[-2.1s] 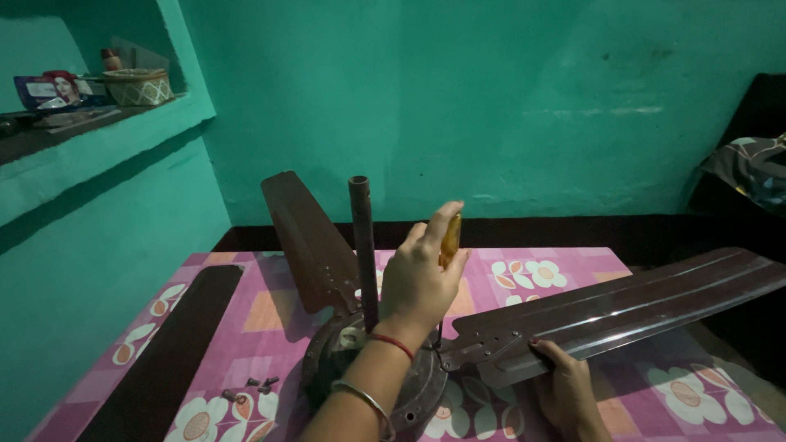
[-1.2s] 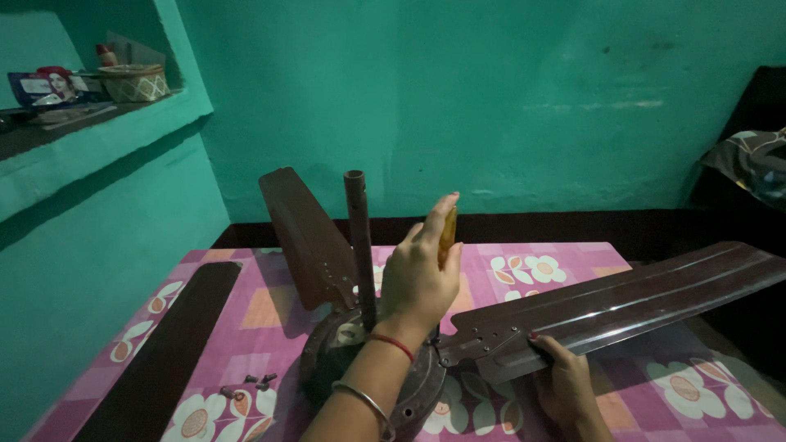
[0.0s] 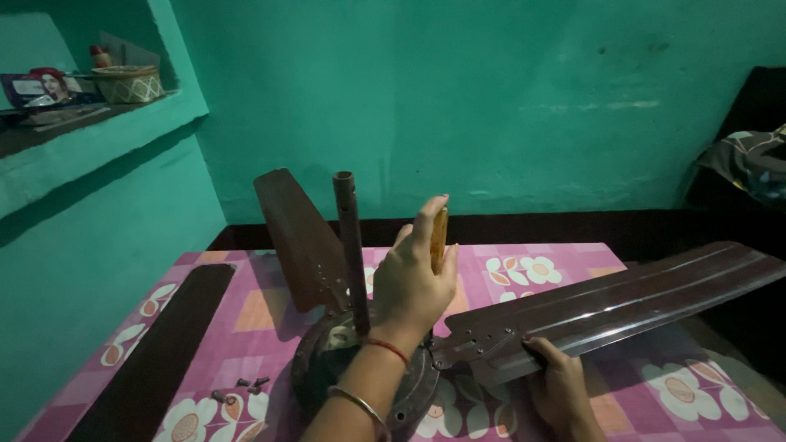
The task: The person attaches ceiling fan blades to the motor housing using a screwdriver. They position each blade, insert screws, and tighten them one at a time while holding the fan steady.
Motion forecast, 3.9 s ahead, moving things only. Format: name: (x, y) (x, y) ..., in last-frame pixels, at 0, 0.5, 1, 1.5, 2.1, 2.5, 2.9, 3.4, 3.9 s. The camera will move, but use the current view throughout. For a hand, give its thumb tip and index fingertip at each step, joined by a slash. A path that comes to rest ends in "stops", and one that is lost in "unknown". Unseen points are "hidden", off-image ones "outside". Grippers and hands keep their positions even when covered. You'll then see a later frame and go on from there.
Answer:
left hand: (453, 250)/(439, 199) (458, 245)/(449, 194) (455, 244)/(445, 190) (462, 246)/(452, 192) (461, 251)/(452, 202) (450, 248)/(442, 198) (460, 248)/(442, 193) (457, 241)/(448, 188) (458, 238)/(452, 187)
right hand: (525, 353)/(524, 341) (535, 341)/(531, 337) (535, 342)/(531, 339) (534, 341)/(531, 334) (532, 345)/(527, 341) (534, 338)/(531, 335) stops

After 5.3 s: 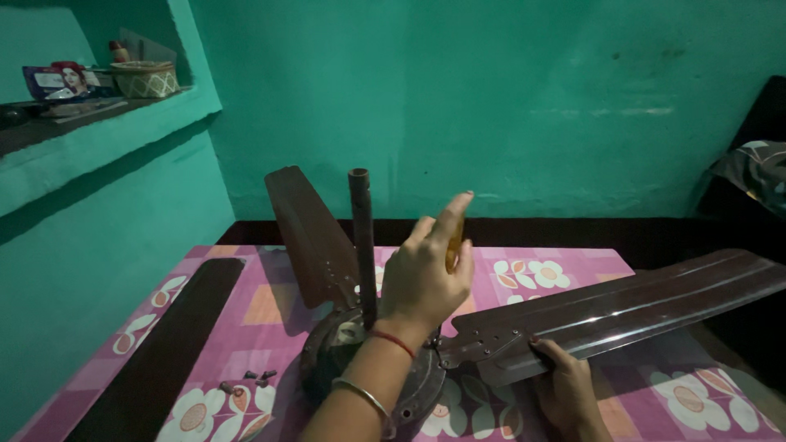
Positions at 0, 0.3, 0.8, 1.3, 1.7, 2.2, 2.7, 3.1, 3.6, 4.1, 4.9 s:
yellow-handled screwdriver: (454, 249) (454, 247) (456, 250) (450, 234) (461, 317) (452, 326) (397, 317) (227, 322) (209, 364) (210, 363) (273, 430)
brown fan blade: (621, 311) (620, 309) (620, 311) (620, 312) (620, 314) (593, 332) (581, 334) (539, 346) stops
left hand: (464, 247)/(464, 193) (478, 247)/(464, 194) (469, 243)/(460, 188) (467, 232)/(442, 182) (451, 339)/(447, 326) (441, 346)/(440, 332) (399, 337)/(399, 340) (252, 322)/(254, 331) (226, 364)/(228, 366) (228, 366)/(230, 362) (282, 347)/(275, 362)
right hand: (540, 343)/(534, 340) (540, 343)/(536, 339) (536, 347)/(531, 344) (539, 344)/(535, 338) (537, 346)/(532, 343) (536, 351)/(527, 348) (544, 345)/(612, 353) (400, 354)/(400, 328) (261, 379)/(254, 362) (271, 373)/(265, 363) (408, 350)/(405, 332)

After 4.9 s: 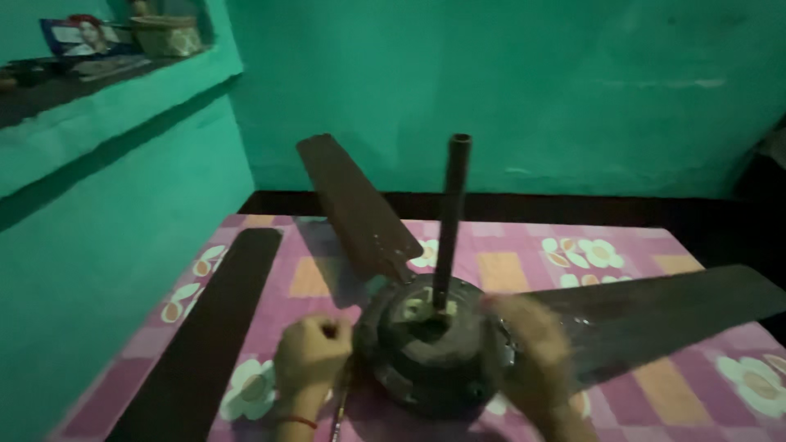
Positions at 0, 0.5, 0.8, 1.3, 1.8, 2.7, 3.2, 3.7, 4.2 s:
brown fan blade: (645, 317) (654, 314) (672, 312) (659, 311) (620, 271) (294, 126) (157, 263) (203, 337) (216, 366)
left hand: (346, 318)/(339, 333) (572, 311)/(548, 324) (600, 274)/(581, 276) (633, 283)/(601, 279) (607, 253)/(558, 260) (207, 88)/(157, 176) (70, 250)/(30, 310) (156, 340)/(112, 394) (145, 352)/(118, 385)
right hand: (491, 325)/(489, 306) (637, 326)/(706, 336) (649, 327)/(673, 322) (654, 320)/(663, 315) (622, 288)/(614, 284) (300, 141)/(341, 119) (137, 275)/(171, 255) (206, 342)/(227, 349) (242, 330)/(267, 338)

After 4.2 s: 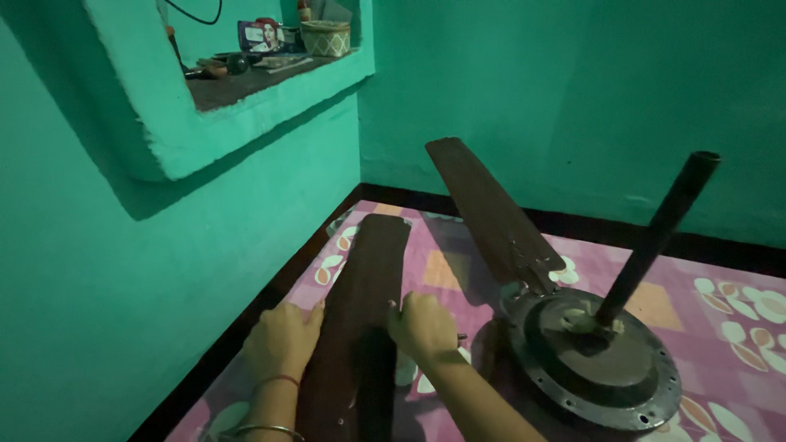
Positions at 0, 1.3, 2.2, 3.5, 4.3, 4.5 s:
brown fan blade: (356, 331) (343, 312) stops
left hand: (321, 305)/(296, 328) (557, 318)/(510, 292) (578, 326)/(549, 297) (648, 354)/(585, 293) (639, 347)/(593, 315) (629, 337)/(591, 306)
right hand: (392, 303)/(410, 316) (667, 369)/(680, 333) (654, 337)/(629, 332) (660, 342)/(644, 347) (671, 343)/(641, 336) (659, 349)/(636, 337)

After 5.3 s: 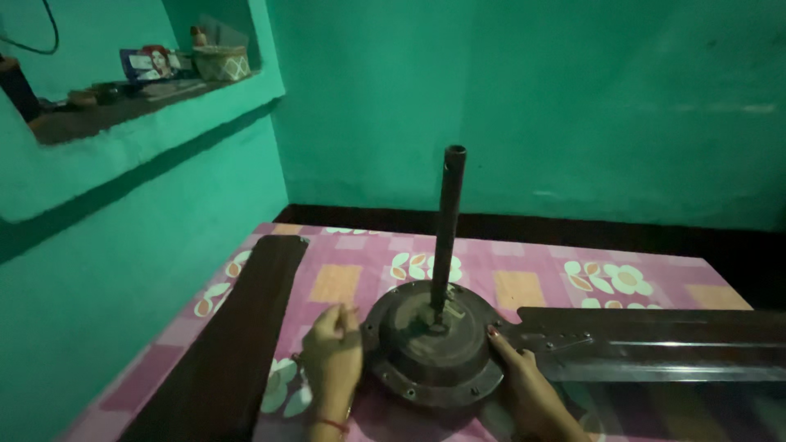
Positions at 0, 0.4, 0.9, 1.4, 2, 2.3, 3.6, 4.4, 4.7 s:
yellow-handled screwdriver: (351, 405) (347, 409) (358, 304) (502, 346) (538, 352) (543, 351) (585, 369) (592, 361) (588, 347)
left hand: (354, 304)/(359, 306) (362, 375)/(350, 349) (384, 299)/(349, 244) (491, 317)/(471, 244) (509, 329)/(480, 238) (511, 331)/(491, 241) (528, 308)/(506, 237) (513, 297)/(506, 235) (513, 295)/(500, 225)
right hand: (496, 334)/(497, 350) (501, 334)/(498, 346) (505, 334)/(498, 344) (500, 375)/(490, 365) (493, 374)/(501, 347) (493, 373)/(507, 349) (485, 384)/(485, 352) (487, 385)/(486, 354) (487, 384)/(494, 352)

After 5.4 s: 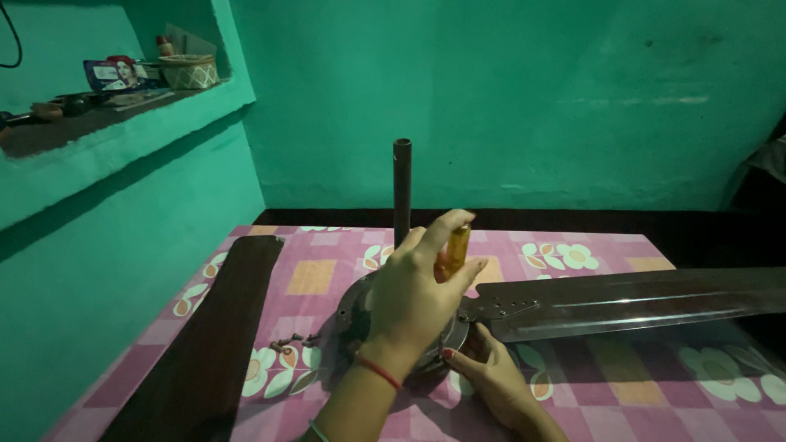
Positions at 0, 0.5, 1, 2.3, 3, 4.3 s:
left hand: (478, 265)/(465, 221) (468, 247)/(464, 219) (475, 262)/(459, 219) (465, 257)/(468, 206) (472, 268)/(465, 214) (463, 268)/(472, 212)
right hand: (447, 351)/(448, 327) (445, 350)/(448, 324) (449, 354)/(449, 314) (450, 355)/(446, 312) (451, 361)/(452, 307) (450, 358)/(450, 300)

